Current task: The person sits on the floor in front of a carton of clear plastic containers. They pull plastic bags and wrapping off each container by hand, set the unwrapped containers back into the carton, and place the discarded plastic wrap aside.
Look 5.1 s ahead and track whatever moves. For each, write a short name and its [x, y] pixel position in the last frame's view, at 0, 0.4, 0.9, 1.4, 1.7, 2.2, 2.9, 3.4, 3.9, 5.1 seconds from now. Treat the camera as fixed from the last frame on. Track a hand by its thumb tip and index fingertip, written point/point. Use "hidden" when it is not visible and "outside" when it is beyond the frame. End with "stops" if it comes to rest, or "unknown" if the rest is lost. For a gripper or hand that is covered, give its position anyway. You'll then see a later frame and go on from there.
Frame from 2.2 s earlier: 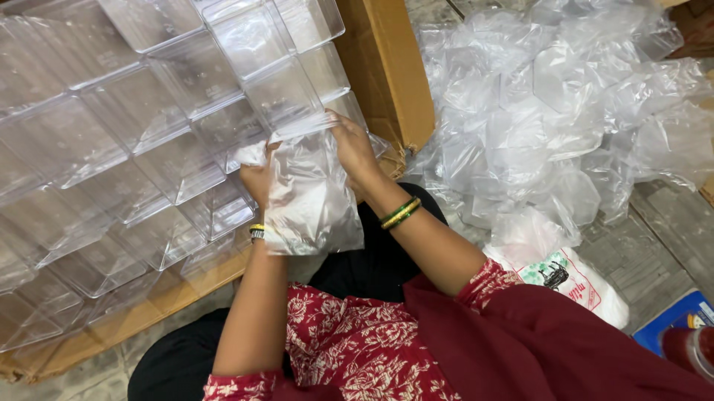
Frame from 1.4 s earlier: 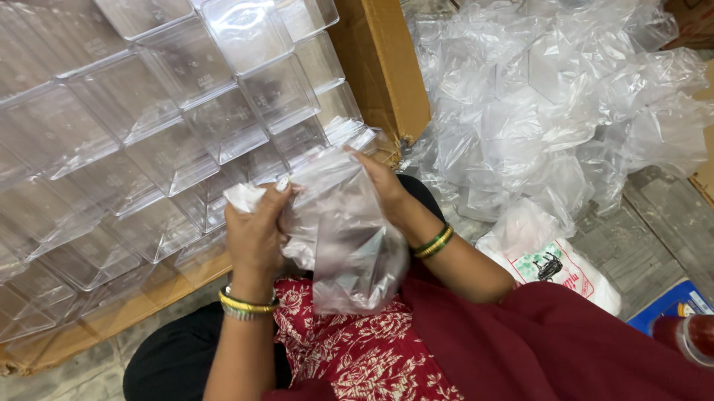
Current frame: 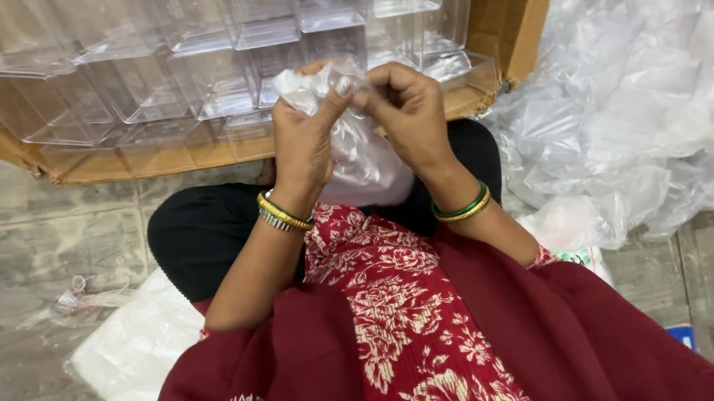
bunch of thin plastic bags: [348, 136] [352, 134] [363, 115] [358, 61] [338, 68] [366, 96] [376, 154] [354, 131] [353, 155] [341, 178]
clear plastic container: hidden hidden outside outside outside [442, 13] [478, 176] hidden hidden hidden
left hand: [343, 87]/[336, 69] [349, 99]/[338, 83] [340, 53]/[348, 62] outside outside [384, 40]/[386, 67] [395, 126]/[383, 131] [356, 105]/[350, 72] [355, 142]/[347, 141] [341, 175]/[337, 159]
right hand: [355, 100]/[362, 88] [374, 88]/[377, 81] [430, 49]/[414, 73] outside outside [478, 39]/[477, 15] [515, 163]/[507, 148] unknown

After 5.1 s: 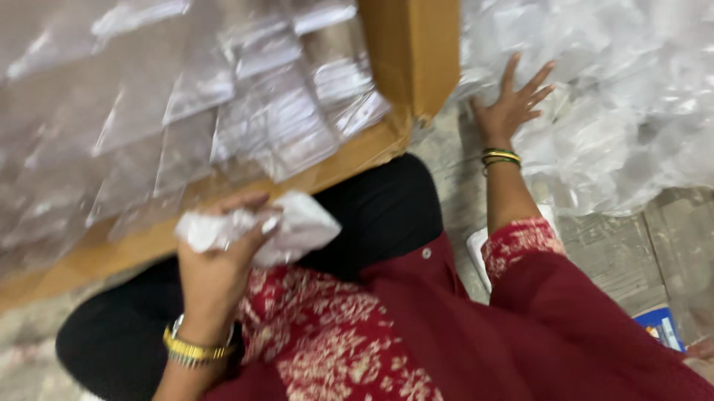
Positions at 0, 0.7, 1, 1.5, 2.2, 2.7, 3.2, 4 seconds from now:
bunch of thin plastic bags: [268, 228] [270, 189] [291, 197] [292, 211] [303, 183] [261, 153] [248, 171] [232, 160]
clear plastic container: hidden hidden hidden hidden [293, 75] [286, 80] [286, 140] [313, 214]
left hand: [267, 225]/[260, 209] [257, 184]/[242, 170] [287, 199]/[262, 180] [266, 196]/[245, 189] [307, 160]/[295, 158] [269, 130]/[240, 113] [242, 117]/[233, 125] [258, 135]/[254, 145]
right hand: [472, 95]/[519, 53] [321, 170]/[322, 158] [316, 163]/[319, 148] [338, 167]/[329, 161] [386, 114]/[386, 85] [339, 114]/[328, 68] [347, 121]/[314, 73] [352, 127]/[328, 123]

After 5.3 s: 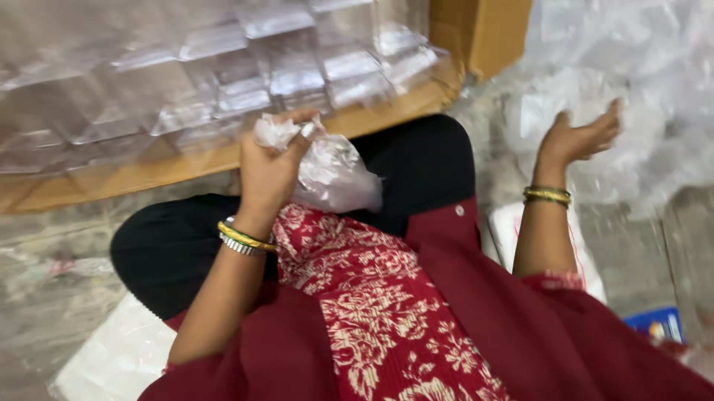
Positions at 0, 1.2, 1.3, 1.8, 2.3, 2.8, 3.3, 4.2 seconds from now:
bunch of thin plastic bags: [321, 165] [310, 134] [304, 137] [277, 118] [293, 137] [282, 148] [342, 151] [282, 154]
clear plastic container: [575, 117] [628, 128] [628, 128] [628, 128] [628, 128] [628, 128] hidden hidden
clear plastic container: hidden outside outside outside [293, 18] [364, 187] [533, 113] [551, 123]
left hand: [314, 130]/[312, 111] [281, 78]/[286, 80] [278, 71]/[289, 80] [266, 16]/[253, 23] [265, 42]/[266, 57] [321, 92]/[331, 98] [341, 108]/[328, 80] [269, 114]/[215, 54]
right hand: [572, 102]/[612, 91] [335, 78]/[333, 86] [339, 66]/[336, 82] outside outside [375, 152]/[353, 147] [581, 127]/[571, 133] [304, 101]/[302, 93]

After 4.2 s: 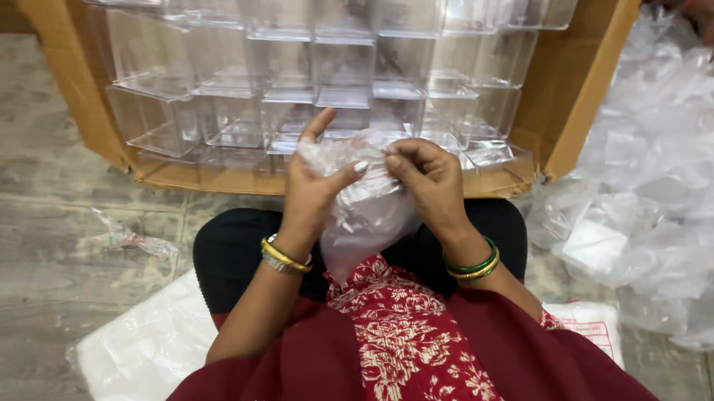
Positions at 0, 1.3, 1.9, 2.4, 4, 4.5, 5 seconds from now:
bunch of thin plastic bags: [359, 198] [349, 189] [342, 195] [365, 223] [338, 221] [329, 221] [358, 211]
clear plastic container: [343, 76] [357, 78] [393, 161] [430, 211] hidden hidden hidden
left hand: [364, 165]/[338, 111] [332, 85]/[321, 69] [354, 127]/[358, 151] [403, 167]/[399, 185] [335, 185]/[334, 180] [324, 186]/[322, 178] [359, 176]/[359, 171]
right hand: [389, 162]/[389, 155] [388, 82]/[390, 53] [431, 109]/[418, 100] [446, 189]/[430, 170] unknown

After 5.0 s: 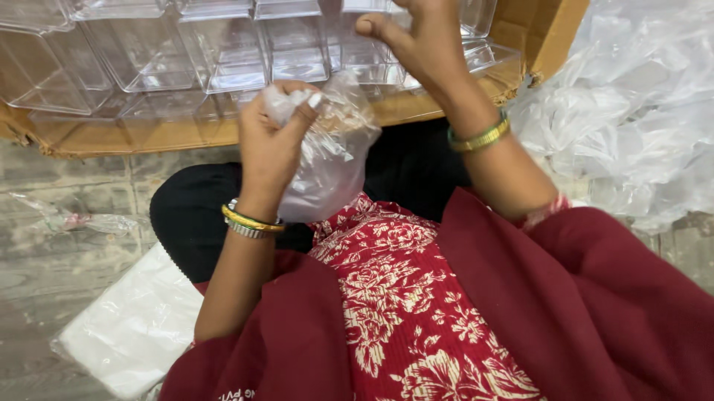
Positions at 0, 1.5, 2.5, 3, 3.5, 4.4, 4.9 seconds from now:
bunch of thin plastic bags: [324, 145] [333, 103] [366, 151] [356, 127] [350, 137] [341, 146] [291, 95]
clear plastic container: hidden [370, 46] [619, 89] [637, 130] [615, 164] [615, 164] hidden
left hand: [317, 102]/[316, 96] [326, 35]/[323, 47] [375, 82]/[378, 53] [387, 84]/[376, 52] [357, 82]/[357, 69] [297, 97]/[312, 126] [262, 54]/[255, 64]
right hand: [358, 44]/[361, 16] [414, 39]/[406, 9] [639, 105]/[654, 105] [625, 107]/[677, 135] [380, 100]/[385, 90] [414, 87]/[403, 98] [336, 28]/outside

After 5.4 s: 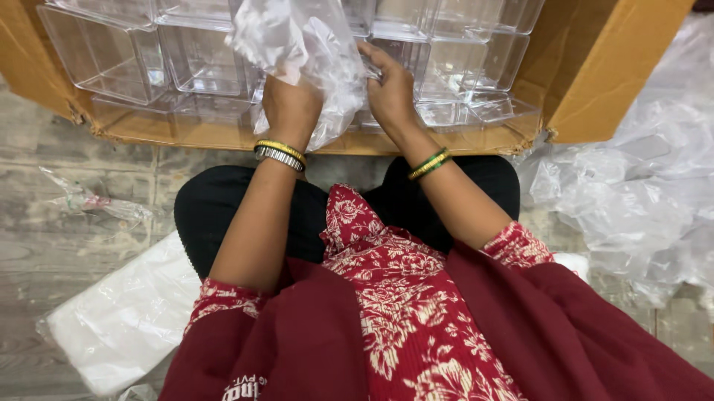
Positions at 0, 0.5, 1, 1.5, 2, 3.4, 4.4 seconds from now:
bunch of thin plastic bags: [292, 56] [311, 57] [300, 85] [316, 172] [370, 205] [303, 185] [283, 178]
clear plastic container: [335, 72] [334, 59] [329, 72] [379, 148] [465, 234] hidden hidden
left hand: [310, 75]/[310, 61] [309, 55]/[304, 56] [294, 75]/[293, 75] [343, 164]/[350, 150] [426, 169]/[413, 178] [187, 118]/[187, 54] [265, 118]/[254, 106]
right hand: [373, 81]/[360, 44] [373, 70]/[364, 44] [361, 91]/[353, 53] [414, 153]/[411, 121] [473, 255]/[456, 223] [314, 100]/[311, 91] [308, 98]/[315, 90]

